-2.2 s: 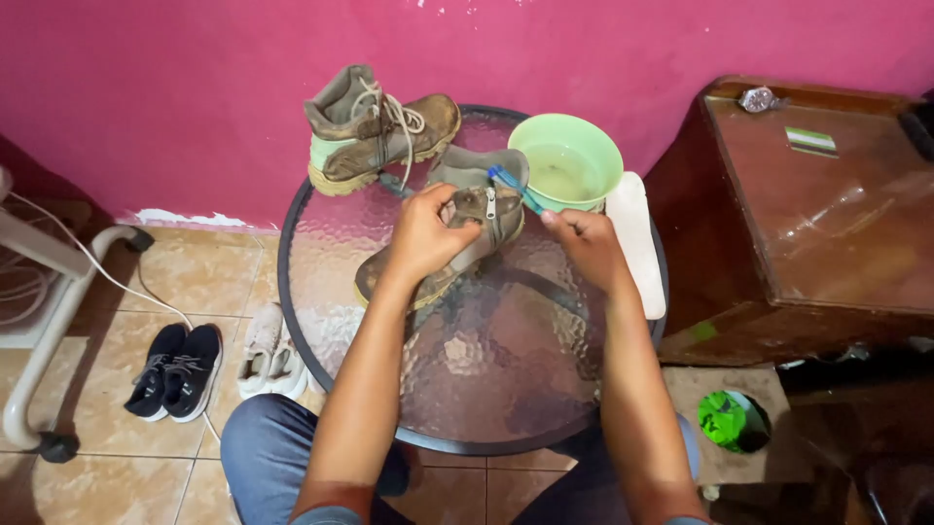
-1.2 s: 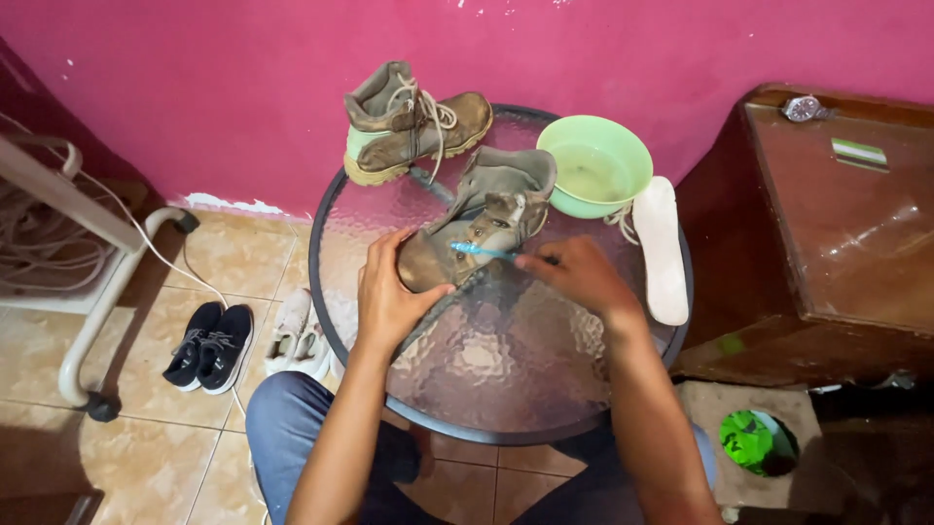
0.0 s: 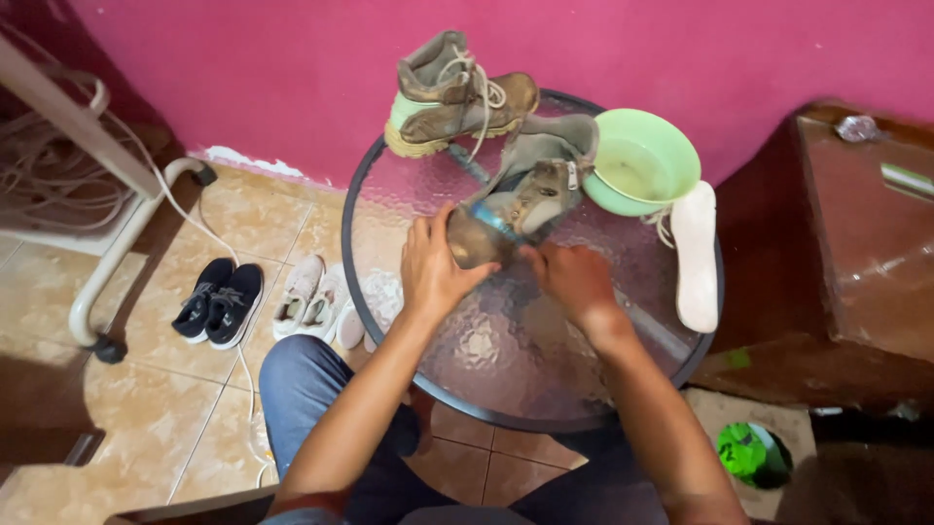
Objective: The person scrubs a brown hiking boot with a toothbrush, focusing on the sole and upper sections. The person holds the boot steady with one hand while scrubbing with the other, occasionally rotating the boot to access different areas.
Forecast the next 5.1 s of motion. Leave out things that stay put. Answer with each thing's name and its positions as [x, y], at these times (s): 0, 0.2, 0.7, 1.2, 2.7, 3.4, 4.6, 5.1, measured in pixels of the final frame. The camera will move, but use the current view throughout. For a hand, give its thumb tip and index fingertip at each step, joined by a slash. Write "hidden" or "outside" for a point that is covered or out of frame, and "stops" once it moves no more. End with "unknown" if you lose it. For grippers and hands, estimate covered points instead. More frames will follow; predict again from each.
blue toothbrush: [508, 233] [523, 251] [511, 235] [503, 238] [520, 232] [509, 250] [515, 226] [520, 222]
left hand: [495, 274]/[449, 203] [489, 276]/[437, 200] [476, 279]/[446, 211] [484, 278]/[449, 218] [506, 303]/[504, 229] [500, 306]/[483, 216] stops
right hand: [523, 253]/[549, 272] [563, 267]/[574, 281] [531, 254]/[551, 273] [515, 264]/[534, 286] [519, 246]/[538, 279] [522, 274]/[544, 300] [523, 248]/[538, 273] [528, 243]/[548, 265]

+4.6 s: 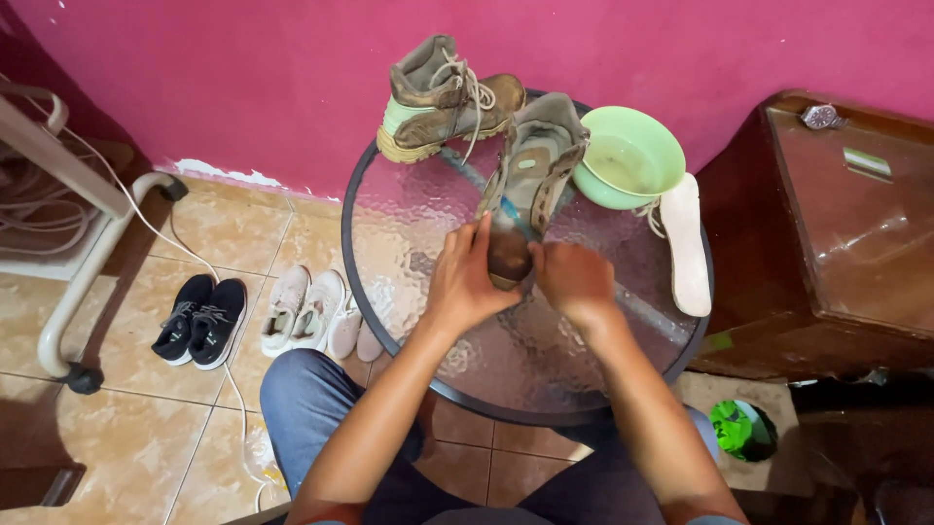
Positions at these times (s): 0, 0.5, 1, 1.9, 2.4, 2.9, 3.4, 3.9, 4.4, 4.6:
blue toothbrush: [520, 225] [524, 220] [529, 222] [559, 249] [556, 253] [550, 252] [549, 262] [537, 256] [530, 258] [544, 255]
left hand: [516, 298]/[488, 215] [518, 300]/[487, 215] [518, 298]/[489, 214] [527, 295]/[496, 242] [531, 297]/[498, 245] [530, 295]/[500, 247] [528, 295]/[499, 246] [523, 295]/[496, 244] stops
right hand: [530, 245]/[544, 269] [534, 241]/[553, 260] [543, 244]/[558, 265] [568, 272]/[581, 294] [566, 280]/[571, 302] [559, 281]/[561, 305] [559, 287]/[568, 316] [551, 282]/[563, 306] [542, 281]/[556, 297] [557, 281]/[570, 297]

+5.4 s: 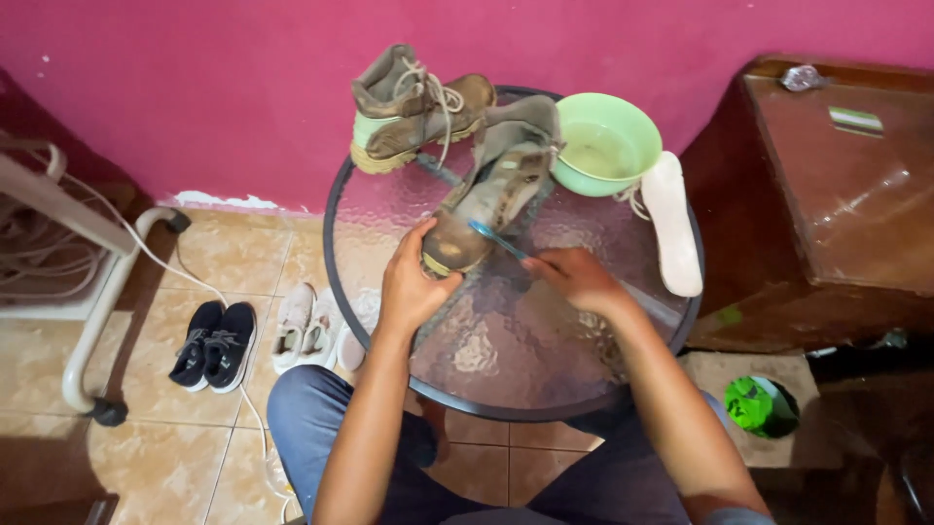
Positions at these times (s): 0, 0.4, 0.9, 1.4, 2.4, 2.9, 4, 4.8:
blue toothbrush: [504, 244] [473, 220] [477, 227] [483, 242] [437, 248] [445, 243] [463, 271] [470, 249]
left hand: [458, 277]/[435, 222] [465, 270]/[422, 216] [465, 269]/[423, 220] [463, 271]/[418, 228] [459, 272]/[391, 215] [463, 273]/[388, 211] [458, 277]/[393, 206] [463, 273]/[431, 210]
right hand: [527, 259]/[535, 277] [491, 232]/[511, 255] [497, 244]/[515, 260] [502, 255]/[524, 276] [455, 258]/[480, 265] [473, 256]/[486, 254] [489, 275]/[513, 285] [495, 251]/[506, 264]

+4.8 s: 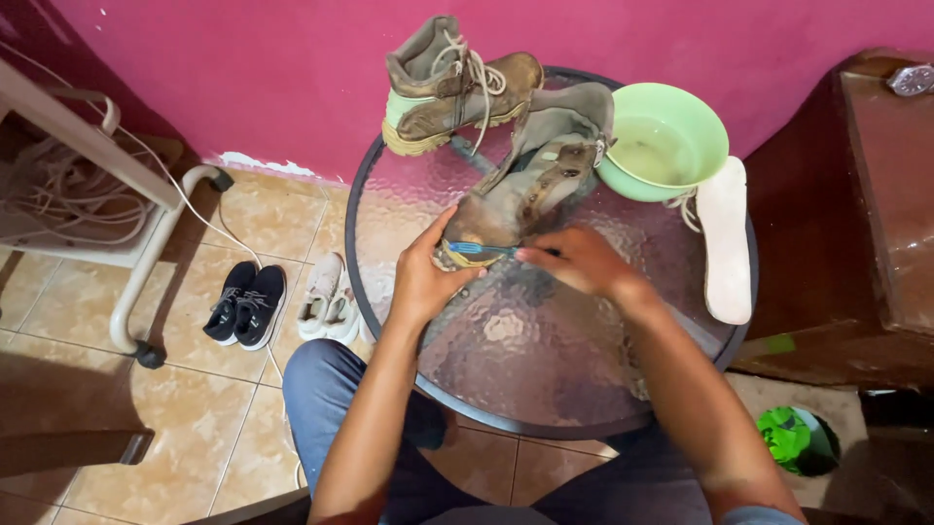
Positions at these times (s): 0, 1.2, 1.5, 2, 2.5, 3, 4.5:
blue toothbrush: [493, 249] [502, 262] [528, 253] [511, 242] [495, 253] [526, 250] [528, 243]
right hand: [519, 255]/[530, 268] [531, 268]/[543, 266] [550, 253]/[564, 247] [534, 247]/[546, 245] [519, 261]/[537, 264] [552, 253]/[571, 258] [544, 241]/[561, 234]

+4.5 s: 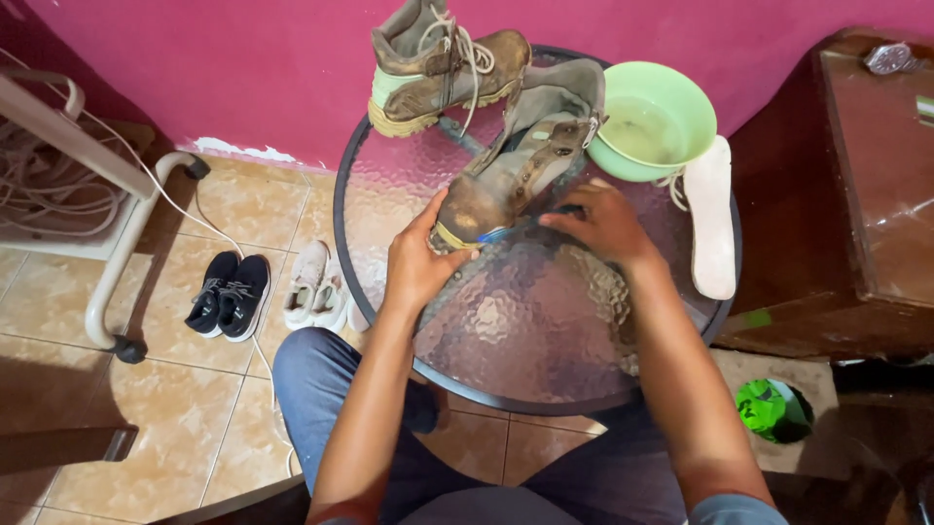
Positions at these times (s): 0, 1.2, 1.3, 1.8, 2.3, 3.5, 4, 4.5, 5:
blue toothbrush: [521, 225] [517, 238] [518, 236] [512, 239] [531, 221] [545, 215] [522, 229] [530, 211] [523, 205]
right hand: [536, 222]/[553, 214] [538, 228]/[555, 225] [539, 235]/[558, 224] [530, 235]/[550, 227] [554, 224]/[570, 221] [569, 220]/[585, 224] [539, 232]/[558, 226] [558, 220]/[589, 242] [544, 215]/[579, 249]

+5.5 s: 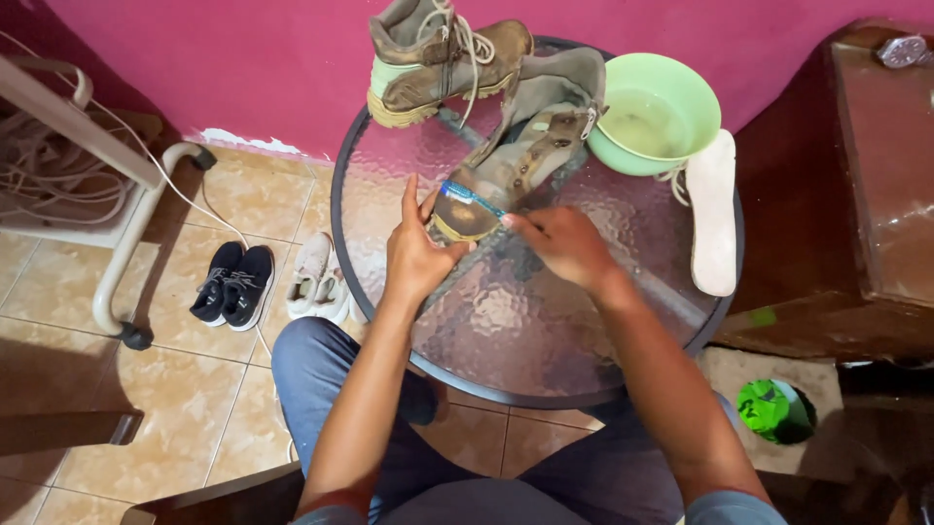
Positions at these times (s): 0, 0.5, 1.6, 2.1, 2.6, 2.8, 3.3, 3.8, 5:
unlaced brown hiking boot: [522, 147] [516, 153] [513, 155] [516, 148] [518, 159] [517, 159] [503, 191] [505, 186] [511, 186]
blue toothbrush: [483, 204] [476, 202] [456, 211] [458, 195] [492, 189] [510, 202] [584, 222] [530, 234] [526, 249]
left hand: [472, 251]/[411, 173] [467, 252]/[400, 174] [469, 256]/[396, 174] [470, 254]/[397, 171] [472, 254]/[401, 174] [473, 257]/[447, 174] [468, 270]/[444, 221] [457, 270]/[440, 222] [434, 272]/[433, 224]
right hand: [507, 220]/[541, 250] [500, 212]/[534, 234] [481, 213]/[518, 215] [477, 194]/[507, 189] [502, 200]/[546, 213] [532, 226]/[557, 254] [599, 263]/[592, 274] [551, 270]/[561, 278] [543, 284]/[537, 285]

